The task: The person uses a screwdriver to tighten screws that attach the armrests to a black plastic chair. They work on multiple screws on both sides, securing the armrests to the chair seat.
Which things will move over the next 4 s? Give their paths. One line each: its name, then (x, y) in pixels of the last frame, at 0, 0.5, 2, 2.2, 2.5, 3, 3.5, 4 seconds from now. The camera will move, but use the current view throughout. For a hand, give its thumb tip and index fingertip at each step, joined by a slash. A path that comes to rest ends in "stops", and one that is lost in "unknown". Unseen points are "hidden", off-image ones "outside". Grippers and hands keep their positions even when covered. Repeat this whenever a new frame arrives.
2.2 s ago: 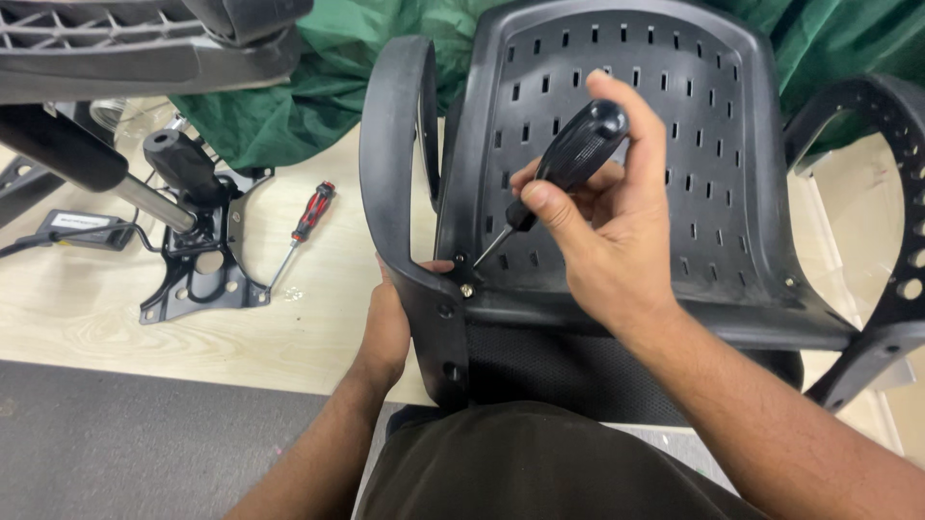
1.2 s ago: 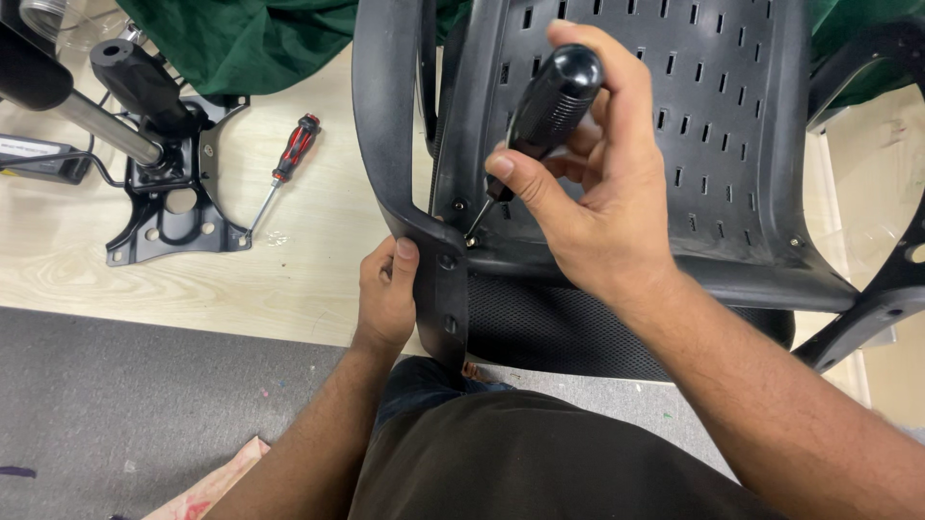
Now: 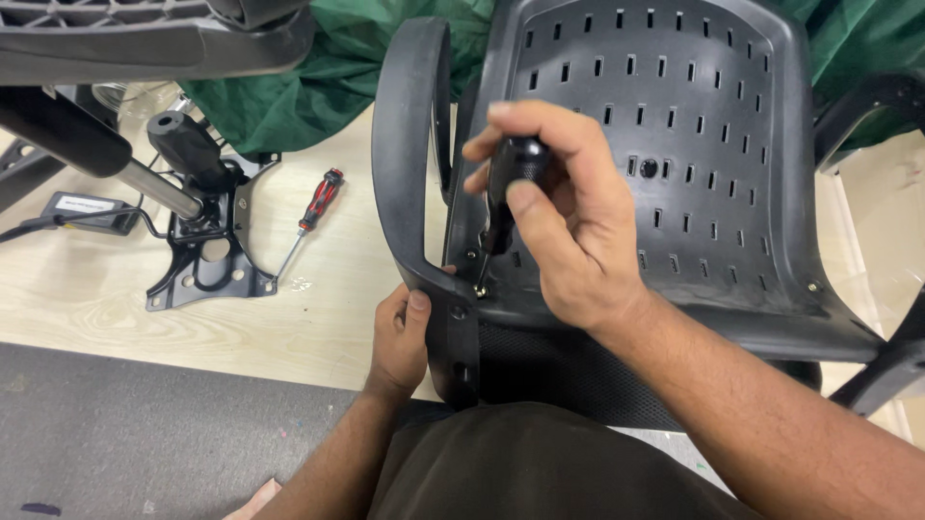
black-handled screwdriver: (506, 199) (487, 197) (509, 195) (503, 192) (507, 195) (503, 197) (497, 187) (504, 186)
right hand: (505, 197)/(504, 128) (455, 215)/(469, 142) (488, 184)/(489, 131) (499, 174)/(495, 120) (498, 171)/(493, 122) (470, 192)/(480, 128) (505, 171)/(493, 113) (487, 169)/(490, 99)

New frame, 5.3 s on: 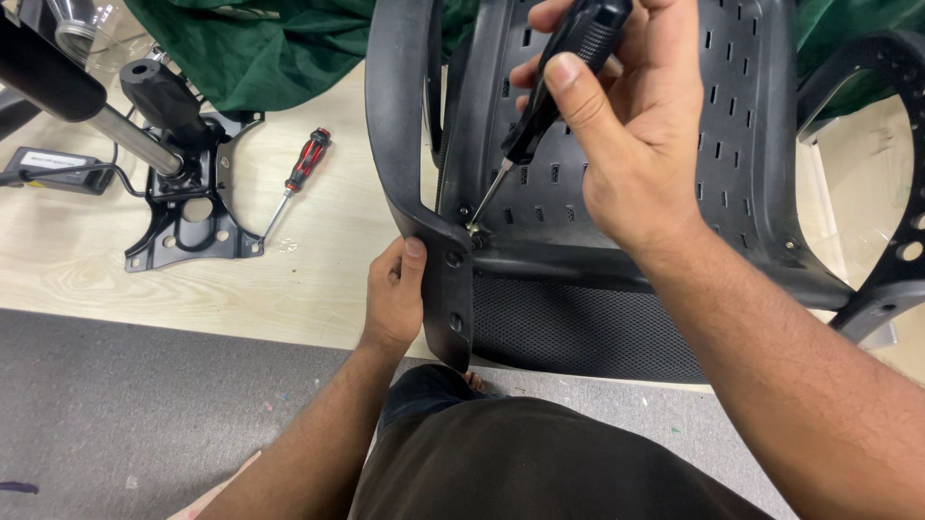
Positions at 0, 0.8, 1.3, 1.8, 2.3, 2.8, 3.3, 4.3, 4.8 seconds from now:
black-handled screwdriver: (551, 98) (600, 55) (712, 133) (688, 194) (698, 217) (710, 251) (691, 253) (556, 395) (545, 398)
silver screw: (473, 230) (482, 178) hidden hidden hidden hidden (391, 222) (485, 250) (495, 266)
small bunch of silver screws: hidden hidden (353, 223) (363, 196) (367, 186) (374, 208) stops
left hand: (415, 240)/(441, 252) (498, 199)/(474, 178) (307, 193)/(329, 206) (358, 198)/(358, 190) (348, 203)/(354, 176) (338, 182)/(340, 165) (379, 229)/(381, 212) (477, 256)/(485, 240) (480, 274)/(492, 256)
right hand: (557, 66)/outside outside (781, 11)/outside (707, 99)/(728, 50) (721, 129)/(744, 79) (753, 161)/(790, 114) (806, 269)/(840, 269) (564, 465)/(570, 405) (542, 457)/(557, 388)

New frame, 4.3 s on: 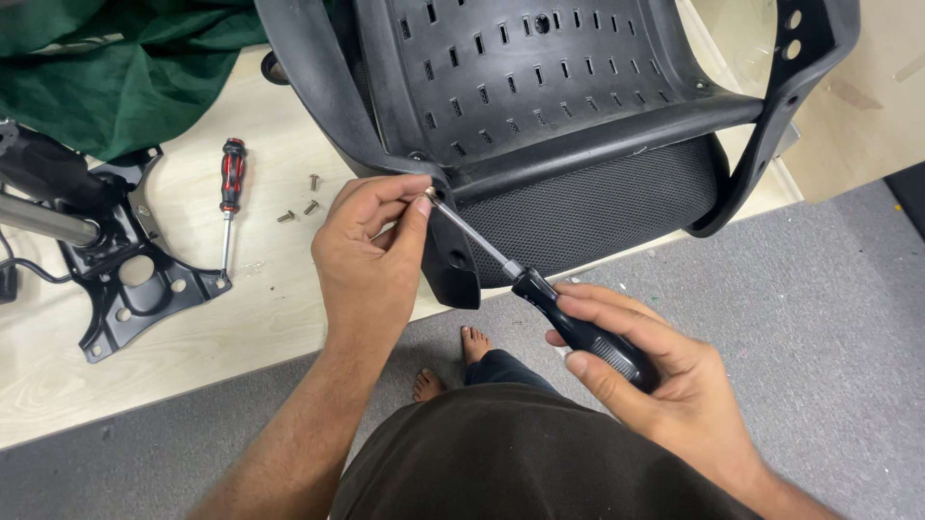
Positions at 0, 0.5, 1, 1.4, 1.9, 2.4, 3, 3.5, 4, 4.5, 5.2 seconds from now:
black-handled screwdriver: (549, 300) (540, 314) (520, 307) (510, 296) (512, 296) (513, 292) (514, 288) (517, 284) (521, 280) (520, 279) (520, 267)
silver screw: (431, 194) (446, 208) (440, 198) hidden hidden hidden hidden hidden hidden hidden hidden
black slotted plastic chair backrest: (538, 46) (538, 46) (538, 46) (538, 46) (538, 46) (538, 46) (538, 46) (538, 46) (550, 42) (541, 48) (561, 77)
left hand: (425, 203)/(427, 184) (435, 222)/(439, 200) (423, 217)/(418, 201) (435, 205)/(368, 152) (258, 103)/(288, 97) (290, 81)/(347, 108) (342, 103)/(388, 117) (292, 67)/(353, 92) (433, 12)/(395, 1) (405, 30)/(366, 57) (422, 14)/(393, 3)
right hand: (580, 359)/(565, 305) (557, 366)/(547, 302) (533, 363)/(524, 288) (518, 342)/(511, 267) (528, 324)/(513, 263) (532, 311)/(505, 260) (536, 290)/(508, 255) (543, 286)/(511, 257) (544, 284)/(512, 258) (541, 278)/(509, 255) (543, 269)/(511, 244)

